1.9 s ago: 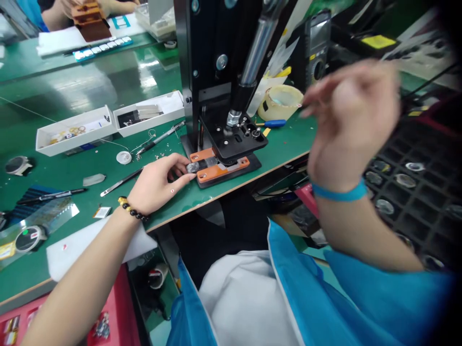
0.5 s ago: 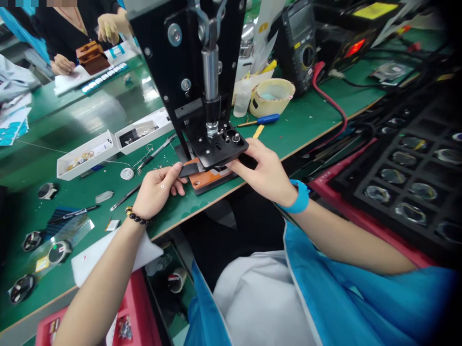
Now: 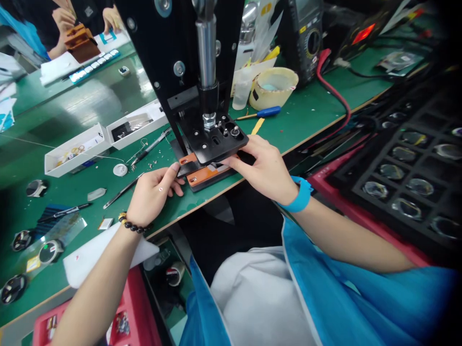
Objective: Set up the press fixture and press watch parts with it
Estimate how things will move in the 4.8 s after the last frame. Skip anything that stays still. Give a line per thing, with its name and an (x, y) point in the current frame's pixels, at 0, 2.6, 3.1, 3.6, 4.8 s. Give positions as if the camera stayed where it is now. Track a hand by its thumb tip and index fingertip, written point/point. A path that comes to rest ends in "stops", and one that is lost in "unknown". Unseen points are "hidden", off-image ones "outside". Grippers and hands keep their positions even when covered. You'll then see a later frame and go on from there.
round black watch body: (218, 164) hidden (215, 164) (215, 164) (184, 208)
flat black tool with metal tip: (186, 169) (195, 172) (193, 168) (191, 170) (176, 221)
left hand: (182, 165)/(182, 186) (181, 169)/(184, 187) (181, 168)/(180, 191) (182, 165)/(176, 190) (188, 223)/(171, 244)

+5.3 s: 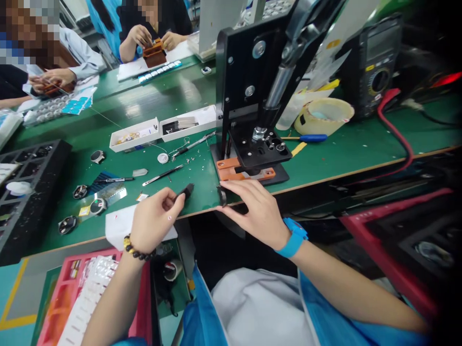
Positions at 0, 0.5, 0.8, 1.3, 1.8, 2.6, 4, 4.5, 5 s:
round black watch body: (222, 196) (222, 198) (223, 198) (226, 198) (225, 201) (230, 201) (199, 192) (202, 192) (203, 192)
flat black tool with metal tip: (185, 193) (183, 183) stops
left hand: (185, 197)/(176, 209) (192, 196)/(188, 185) (226, 209)/(221, 187) (226, 206)/(225, 193) (222, 207)/(222, 194) (231, 214)/(220, 188) (203, 205)/(200, 183) (204, 205)/(202, 200) (207, 204)/(199, 196)
right hand: (221, 205)/(221, 185) (220, 206)/(222, 188) (223, 206)/(224, 188) (230, 209)/(227, 193) (232, 213)/(230, 203) (233, 201)/(231, 190) (208, 199)/(201, 186) (207, 199)/(201, 186) (213, 199)/(202, 189)

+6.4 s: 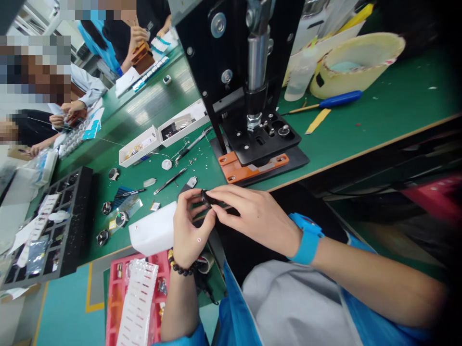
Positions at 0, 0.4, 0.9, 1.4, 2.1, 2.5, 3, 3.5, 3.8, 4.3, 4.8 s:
round black watch body: (206, 199) (205, 199) (206, 200) (203, 198) (219, 204) (224, 207) (257, 211) (260, 163) (259, 164) (254, 162) (268, 159)
flat black tool with metal tip: (188, 185) (188, 185) (188, 185) (188, 185) (188, 185) (188, 185) (188, 185) (185, 192) (189, 192) (223, 175) (233, 171)
left hand: (213, 208)/(202, 192) (209, 207)/(201, 194) (209, 207)/(201, 195) (205, 201)/(196, 187) (214, 208)/(209, 195) (224, 214)/(223, 200) (257, 215)/(255, 203) (183, 205)/(177, 200) (183, 204)/(179, 197) (211, 190)/(215, 175) (221, 182)/(226, 171)
right hand: (217, 205)/(208, 193) (217, 205)/(208, 195) (217, 206)/(209, 196) (216, 208)/(209, 195) (221, 219)/(218, 189) (230, 214)/(219, 192) (262, 218)/(254, 200) (264, 167)/(266, 153) (261, 167)/(264, 152) (259, 174)/(258, 153) (268, 171)/(275, 160)

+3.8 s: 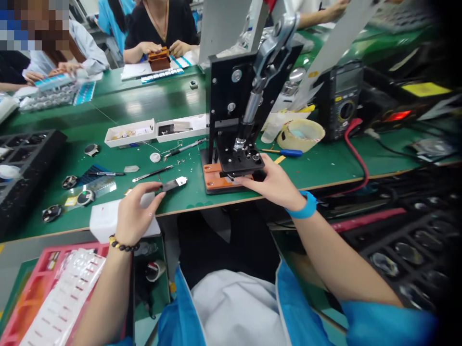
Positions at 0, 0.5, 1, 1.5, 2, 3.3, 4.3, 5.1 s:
round black watch body: (235, 177) (232, 174) (242, 175) (252, 173) (251, 174) (249, 174) (253, 177) (255, 179)
flat black tool with metal tip: (172, 185) (204, 179) (211, 178) (214, 180) stops
left hand: (164, 193)/(162, 186) (194, 186)/(199, 175) (204, 182)/(209, 175) (202, 184)/(210, 178) (201, 185)/(208, 179) (201, 186)/(207, 179) (204, 187)/(211, 180) (203, 187)/(212, 181)
right hand: (236, 179)/(241, 169) (233, 184)/(237, 168) (240, 184)/(246, 178) (250, 180)/(255, 169) (247, 184)/(253, 172) (246, 184)/(252, 173) (249, 187)/(254, 173) (254, 188)/(253, 175)

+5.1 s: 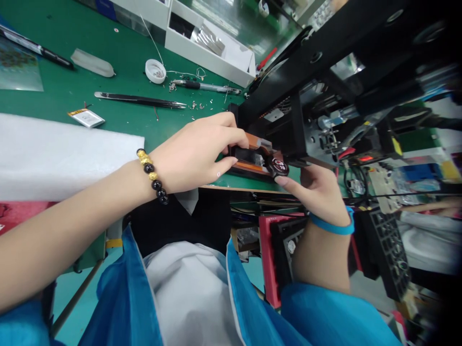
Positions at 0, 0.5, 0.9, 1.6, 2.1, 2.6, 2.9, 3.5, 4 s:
left hand: (231, 158)/(247, 152) (232, 158)/(248, 154) (233, 158)/(250, 154) (234, 158)/(250, 154) (235, 156)/(252, 153) (238, 157)/(258, 153) (238, 158)/(258, 153) (238, 158)/(256, 153) (237, 159)/(254, 153)
right hand: (274, 177)/(276, 161) (269, 180)/(278, 160) (267, 185)/(279, 162) (275, 182)/(281, 163) (271, 180)/(282, 159) (267, 181)/(279, 167) stops

